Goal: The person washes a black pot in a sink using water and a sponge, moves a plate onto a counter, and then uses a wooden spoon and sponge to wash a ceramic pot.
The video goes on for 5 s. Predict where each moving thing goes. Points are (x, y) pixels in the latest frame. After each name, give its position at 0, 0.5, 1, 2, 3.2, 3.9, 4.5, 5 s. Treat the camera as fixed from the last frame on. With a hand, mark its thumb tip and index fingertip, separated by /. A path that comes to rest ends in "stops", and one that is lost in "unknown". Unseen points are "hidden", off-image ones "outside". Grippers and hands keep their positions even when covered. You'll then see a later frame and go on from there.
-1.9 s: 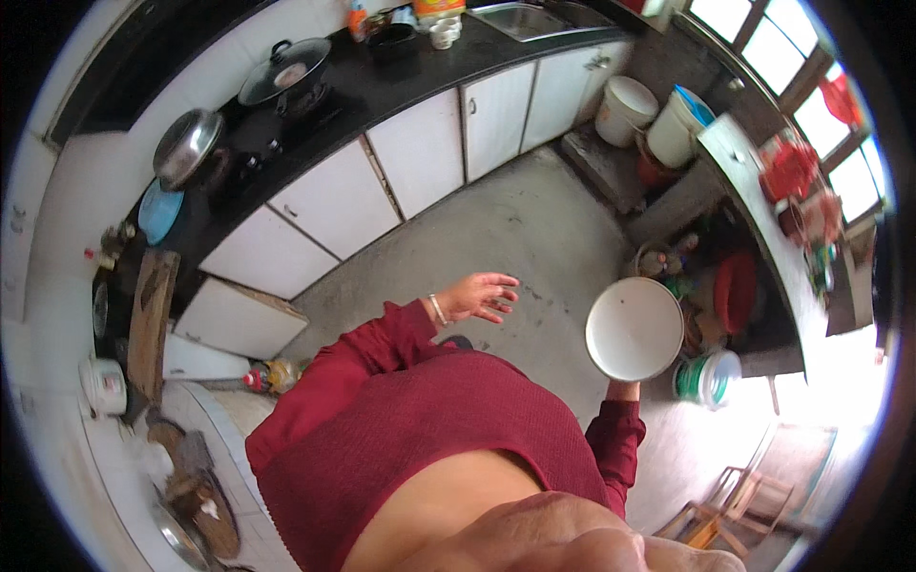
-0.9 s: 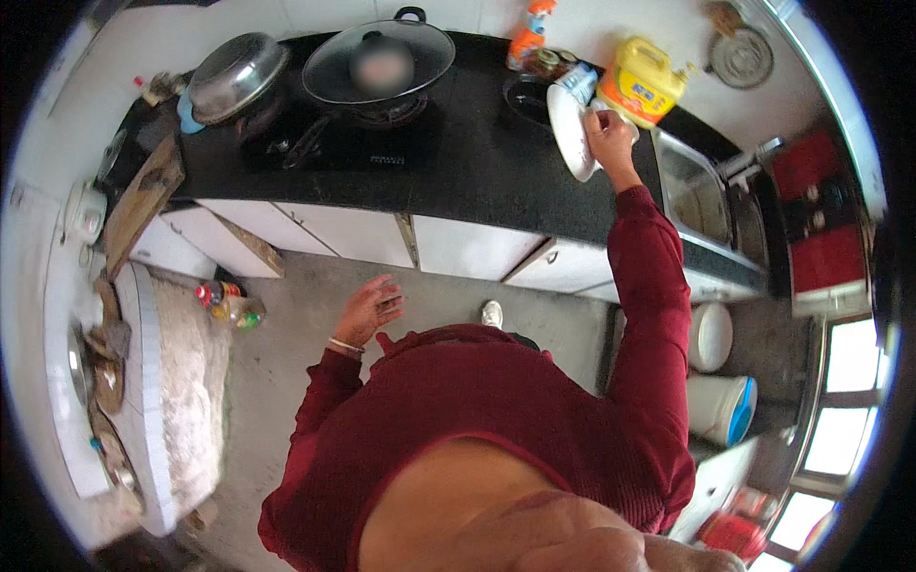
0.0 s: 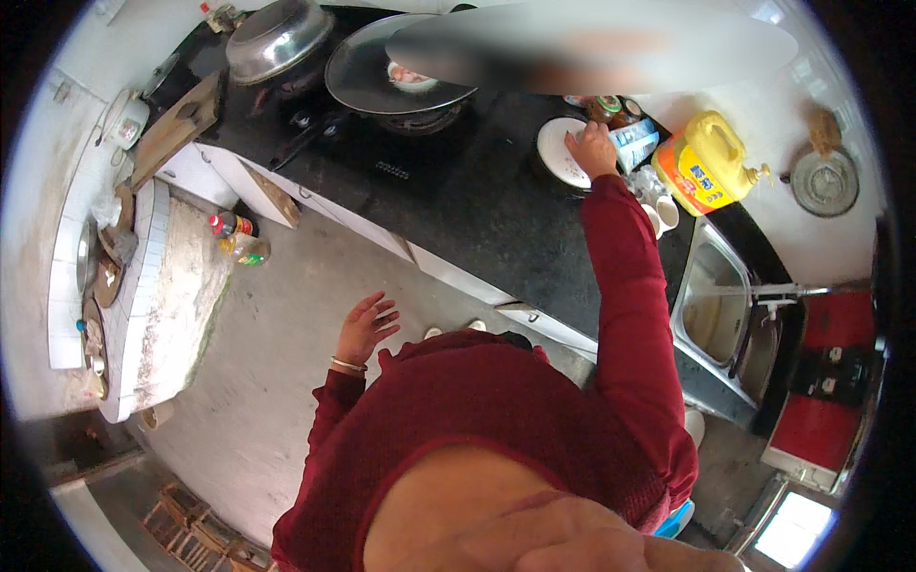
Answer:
brown clay pot: outside outside outside outside outside outside (646, 521) (675, 404)
wooden chopsticks: hidden hidden hidden hidden outside outside (630, 517) (684, 420)
left hand: (374, 308)/(382, 294) (399, 286)/(410, 278) (527, 323)/(535, 314) (616, 409)/(615, 409) (596, 508)/(596, 498) (600, 527)/(601, 522) (630, 509)/(650, 481) (637, 398)/(646, 383)
right hand: (567, 135)/(588, 130) (589, 217)/(604, 195) (673, 336)/(671, 329) (569, 539)/(570, 532) outside outside (617, 521)/(619, 522) (693, 424)/(709, 407)

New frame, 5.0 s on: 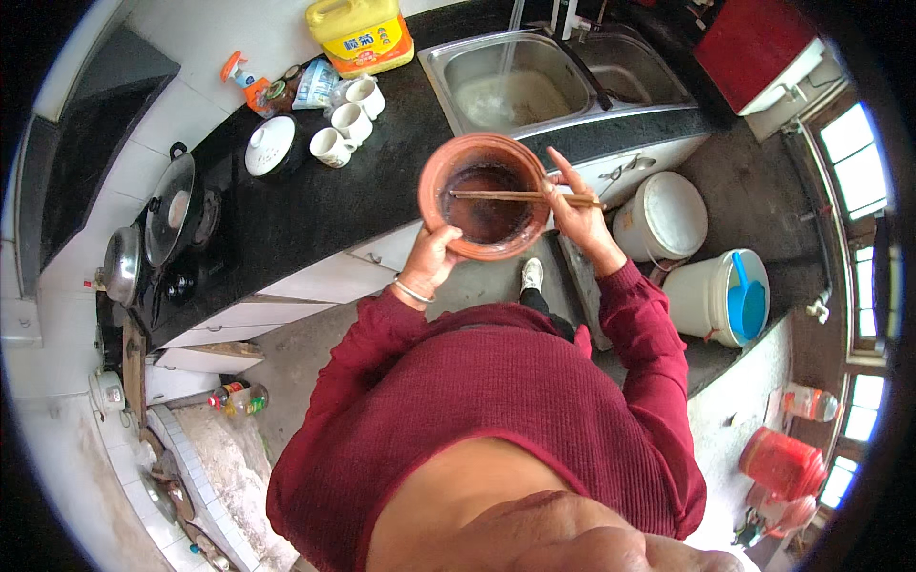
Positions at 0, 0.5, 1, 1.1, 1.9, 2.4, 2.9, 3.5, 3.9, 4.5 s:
brown clay pot: (484, 196) (542, 58) (521, 39) (515, 42) (499, 66) (497, 57) (500, 58) (501, 51) (501, 69) (496, 67)
wooden chopsticks: (521, 196) (566, 64) hidden hidden hidden hidden hidden (524, 37) stops
left hand: (455, 232)/(459, 211) (468, 142)/(462, 128) (471, 109)/(461, 90) (476, 108)/(461, 87) (480, 117)/(473, 94) (477, 109)/(470, 88) (480, 107)/(478, 87) (487, 103)/(475, 89) (488, 104)/(481, 88) (476, 100)/(469, 85)
right hand: (545, 188)/(552, 155) (588, 64)/(573, 67) (512, 137)/(509, 127) (514, 138)/(513, 131) (500, 148)/(482, 141) (488, 134)/(472, 126) (485, 135)/(480, 131) (477, 115)/(473, 115) (508, 142)/(491, 133) (498, 139)/(491, 128)

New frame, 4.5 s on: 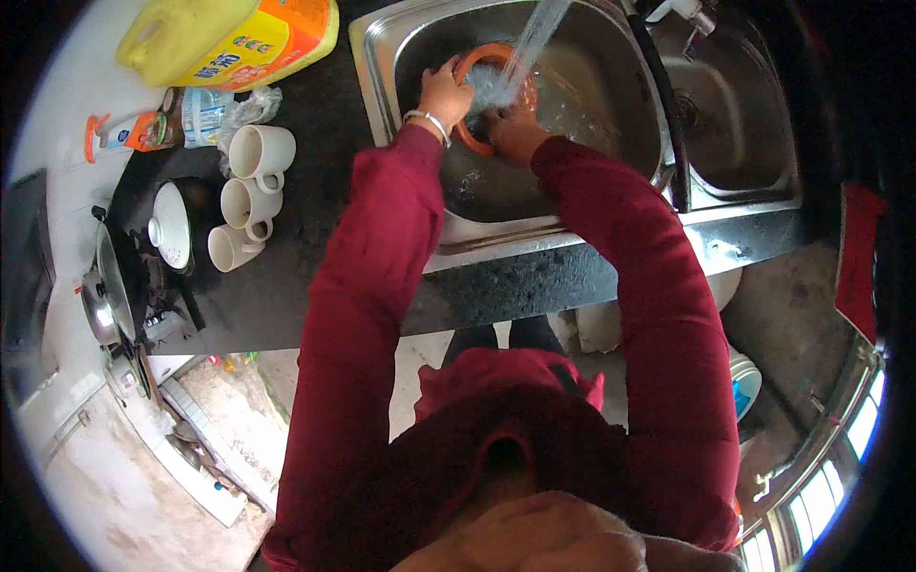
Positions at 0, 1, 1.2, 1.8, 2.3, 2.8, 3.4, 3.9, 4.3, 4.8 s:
brown clay pot: (492, 94) (500, 89) (501, 93) (498, 112) (493, 118) (500, 123) (504, 123) (498, 114) stops
left hand: (464, 89)/(456, 57) (466, 87)/(469, 52) (466, 89)/(464, 57) (457, 110)/(455, 85) (476, 115)/(457, 90) (475, 111)/(466, 93) (491, 117)/(470, 80) (462, 105)/(462, 79) (457, 107)/(457, 86) (466, 101)/(459, 83)
right hand: (496, 146)/(488, 123) (489, 148)/(473, 121) (500, 144)/(488, 122) (485, 134)/(486, 126) (475, 123)/(476, 113) (467, 133)/(466, 126) (479, 139)/(481, 130) (473, 141)/(470, 128) (494, 157)/(486, 133) (688, 44)/(677, 52)

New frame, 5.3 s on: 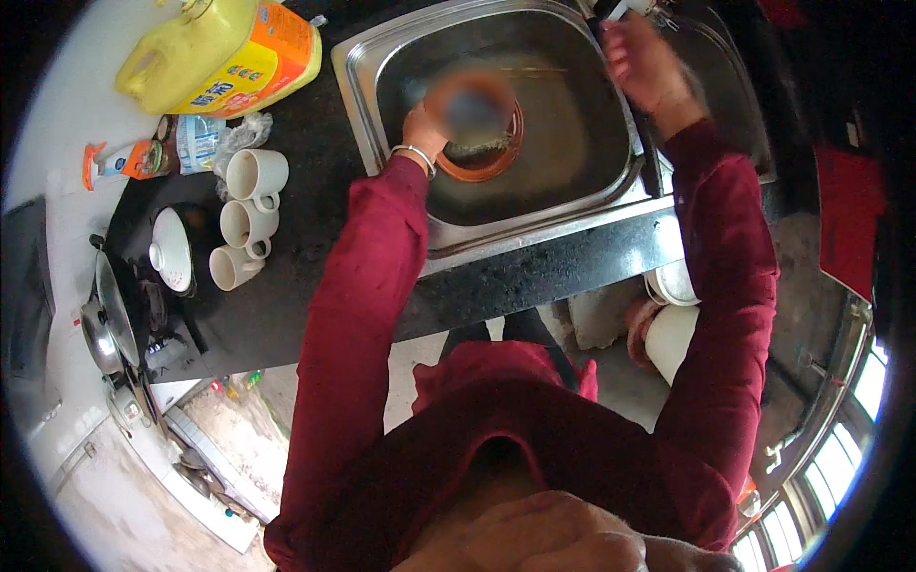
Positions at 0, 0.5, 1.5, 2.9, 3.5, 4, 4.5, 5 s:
brown clay pot: (475, 126) (464, 129) (472, 102) (470, 119) (470, 121) (473, 116) (483, 118) (484, 109)
left hand: (447, 111)/(433, 97) (454, 112)/(451, 97) (456, 109)/(443, 87) (434, 113)/(433, 85) (429, 115)/(432, 91) (437, 111)/(440, 85) (446, 103)/(448, 83) (450, 100)/(453, 78)
right hand: (618, 17)/(604, 23) (459, 123)/(456, 100) (465, 128)/(466, 99) (456, 137)/(449, 125) (468, 133)/(467, 133) (466, 121)/(453, 99) (478, 158)/(459, 136) (456, 173)/(444, 158)

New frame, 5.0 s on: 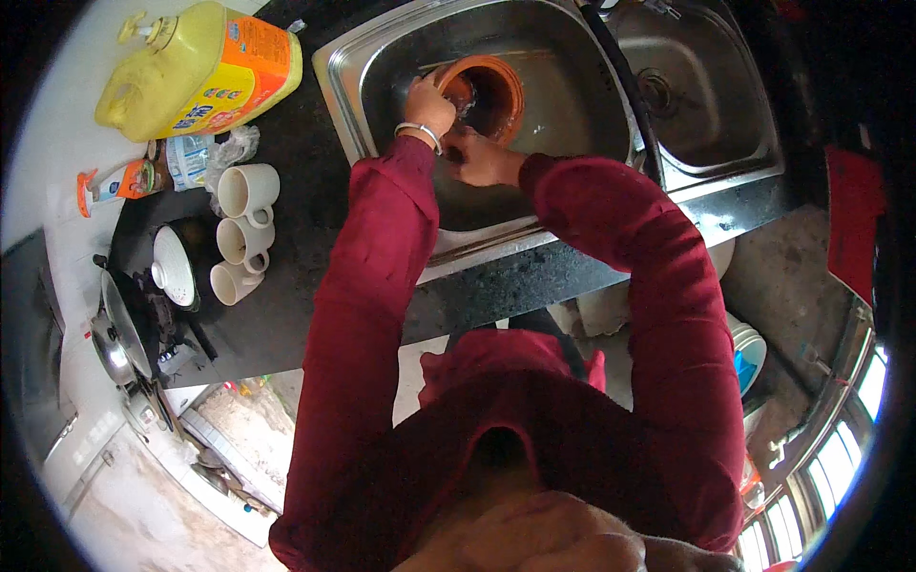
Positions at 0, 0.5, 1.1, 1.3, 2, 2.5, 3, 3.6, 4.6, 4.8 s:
brown clay pot: (477, 103) (479, 103) (478, 118) (479, 110) (478, 113) (468, 116) stops
right hand: (451, 171)/(438, 155) (447, 149)/(454, 144) (490, 161)/(484, 143) (456, 177)/(451, 169) (461, 190)/(459, 172) (487, 176)/(478, 168) (454, 134)/(451, 127) (462, 156)/(432, 141) (430, 135)/(438, 131) (436, 129)/(444, 111)

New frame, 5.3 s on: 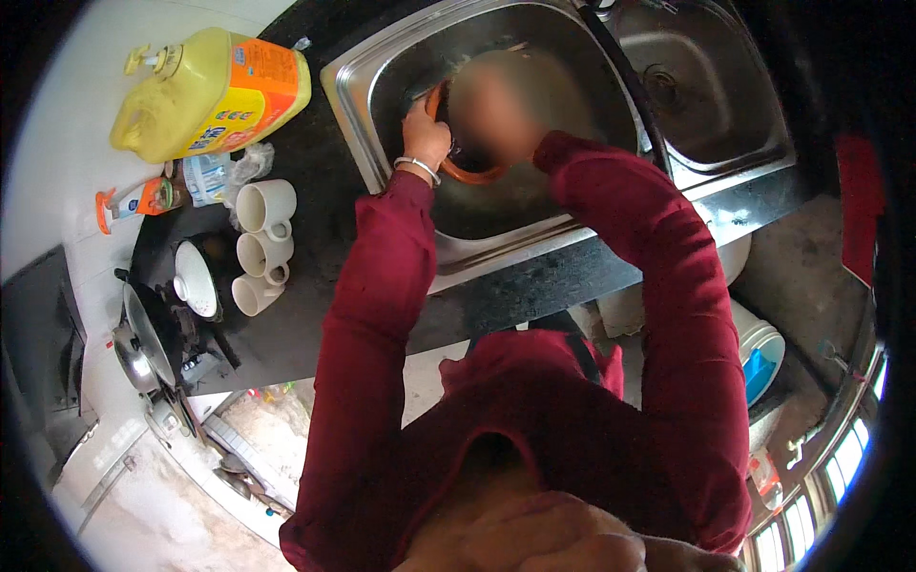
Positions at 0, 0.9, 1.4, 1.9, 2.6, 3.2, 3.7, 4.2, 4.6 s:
brown clay pot: (474, 127) (477, 129) (478, 128) (472, 128) (491, 113) (485, 140) (502, 138) stops
dark scrubbing sponge: hidden hidden hidden hidden hidden (555, 73) (461, 115) (472, 120) (479, 123)
left hand: (441, 117)/(436, 94) (451, 124)/(444, 93) (462, 119)/(450, 93) (437, 112)/(435, 104) (473, 98)/(468, 89) (451, 128)/(446, 109) (464, 129)/(457, 109) (477, 126)/(468, 102) (470, 131)/(463, 108)
right hand: (458, 102)/(455, 77) (500, 123)/(482, 95) (484, 147)/(474, 122) (467, 163)/(458, 142) (484, 177)/(493, 157) (536, 102)/(550, 84) (477, 117)/(475, 107) (500, 112)/(499, 91) (480, 124)/(479, 111)

